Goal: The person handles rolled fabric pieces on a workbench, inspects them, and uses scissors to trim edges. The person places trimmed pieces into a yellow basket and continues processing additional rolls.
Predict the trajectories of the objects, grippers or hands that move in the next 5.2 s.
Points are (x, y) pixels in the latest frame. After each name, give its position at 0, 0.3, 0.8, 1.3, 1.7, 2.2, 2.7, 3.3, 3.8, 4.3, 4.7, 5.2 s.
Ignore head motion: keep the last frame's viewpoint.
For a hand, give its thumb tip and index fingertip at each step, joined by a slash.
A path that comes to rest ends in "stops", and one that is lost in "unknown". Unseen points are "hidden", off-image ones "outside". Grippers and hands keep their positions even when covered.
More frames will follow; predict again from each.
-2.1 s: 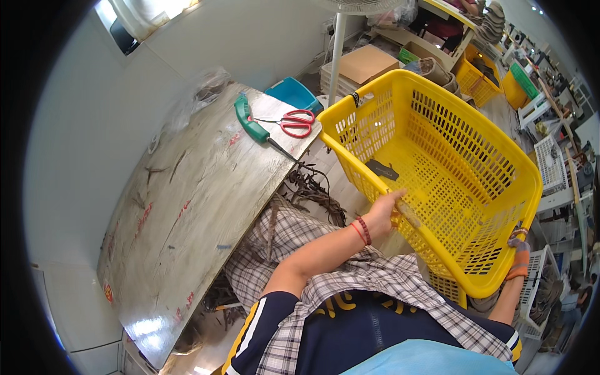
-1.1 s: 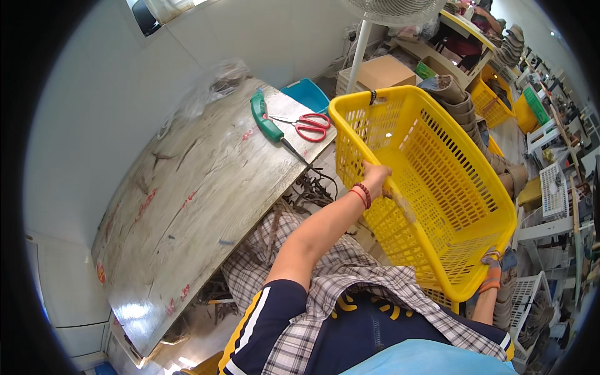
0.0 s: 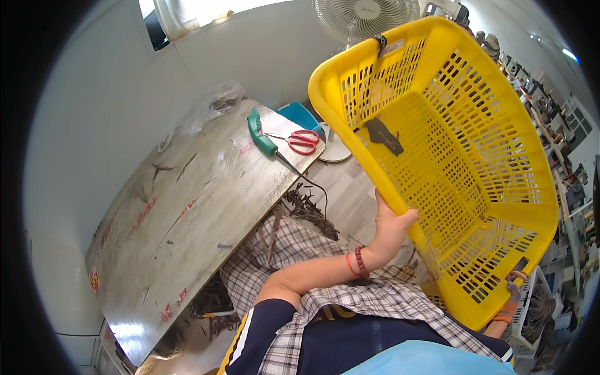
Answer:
empty yellow plastic basket: (436, 169) (424, 169) (346, 167) (229, 242) (189, 297) (161, 269) (141, 247) (156, 247) (156, 247) (156, 247) (156, 247) (138, 249)
left hand: (416, 211)/(396, 179) (405, 232)/(382, 195) (323, 272)/(280, 236) (199, 366)/(173, 347) outside outside outside outside outside outside outside unknown
right hand: (510, 283)/(509, 271) (514, 287)/(513, 273) (505, 259)/(499, 245) (503, 209)/(481, 182) (398, 127)/(363, 112) (249, 100)/(232, 97) (178, 88)/(171, 95) (270, 136)/(262, 124) (273, 193)/(266, 182) (275, 208)/(270, 194) (265, 187)/(251, 173) (231, 78)/(214, 86)

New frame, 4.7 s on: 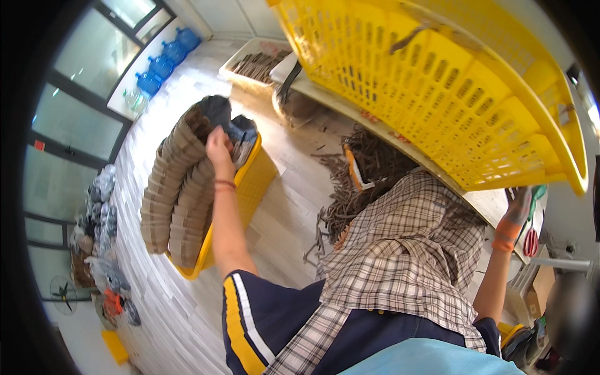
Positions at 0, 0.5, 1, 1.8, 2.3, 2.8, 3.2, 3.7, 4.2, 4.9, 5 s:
empty yellow plastic basket: (436, 94) (421, 73) (394, 111) (332, 193) (291, 249) (282, 243) (283, 240) (267, 231) (265, 218) (287, 215) (290, 213)
left hand: (216, 133)/(219, 131) outside (176, 67)/(184, 68) (149, 295)/(152, 290) (188, 353)/(189, 350) (209, 337)/(210, 335) (228, 333)/(227, 332) (220, 320)/(219, 320) (234, 307)/(230, 308) (235, 292)/(228, 297) (241, 268)/(228, 269)
right hand: (528, 189)/(524, 173) (580, 148)/(571, 135) (577, 154)/(571, 138) (504, 69)/(475, 43) (351, 87)/(318, 76) (352, 137)/(331, 115) (360, 159)/(340, 135) (342, 154)/(331, 134) (357, 179)/(363, 172) (366, 180)/(369, 172) (374, 191)/(373, 179)

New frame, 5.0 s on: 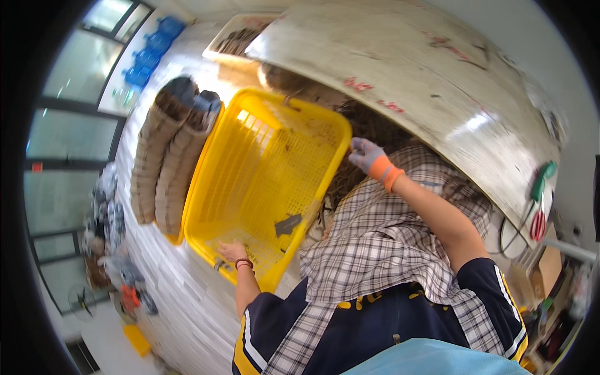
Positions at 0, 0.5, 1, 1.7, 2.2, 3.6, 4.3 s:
yellow basket of brown fabric pieces with black strap: hidden hidden outside outside outside (411, 355) (416, 356)
left hand: (233, 240)/(222, 242) (434, 155)/(445, 151) (452, 177)/(475, 162) (448, 156)/(472, 150) (447, 158)/(472, 150) (449, 163)/(476, 157) (450, 165)/(476, 160)
right hand: (349, 156)/(349, 144) (449, 247)/(459, 234) (422, 308)/(426, 311) (387, 350)/(381, 352) (389, 342)/(384, 344) (434, 275)/(427, 286) (411, 289)/(415, 296)

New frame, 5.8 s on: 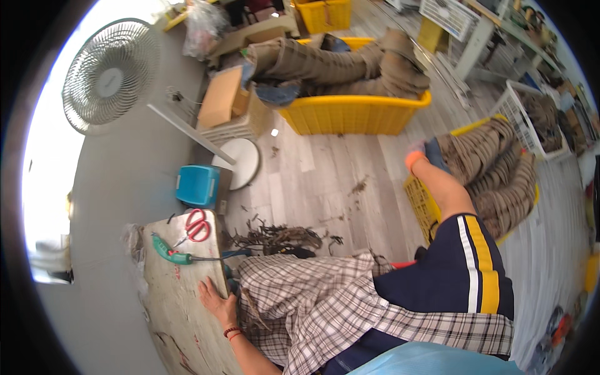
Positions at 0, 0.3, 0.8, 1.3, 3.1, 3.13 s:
yellow basket of brown fabric pieces with black strap: (475, 180) (478, 180) (479, 189) (488, 194) (477, 201) (480, 204)
right hand: (413, 162)/(411, 152) (419, 155)/(420, 152) (429, 222)/(430, 218) (452, 214)/(452, 211) (435, 157)/(440, 161) (438, 157)/(442, 161)

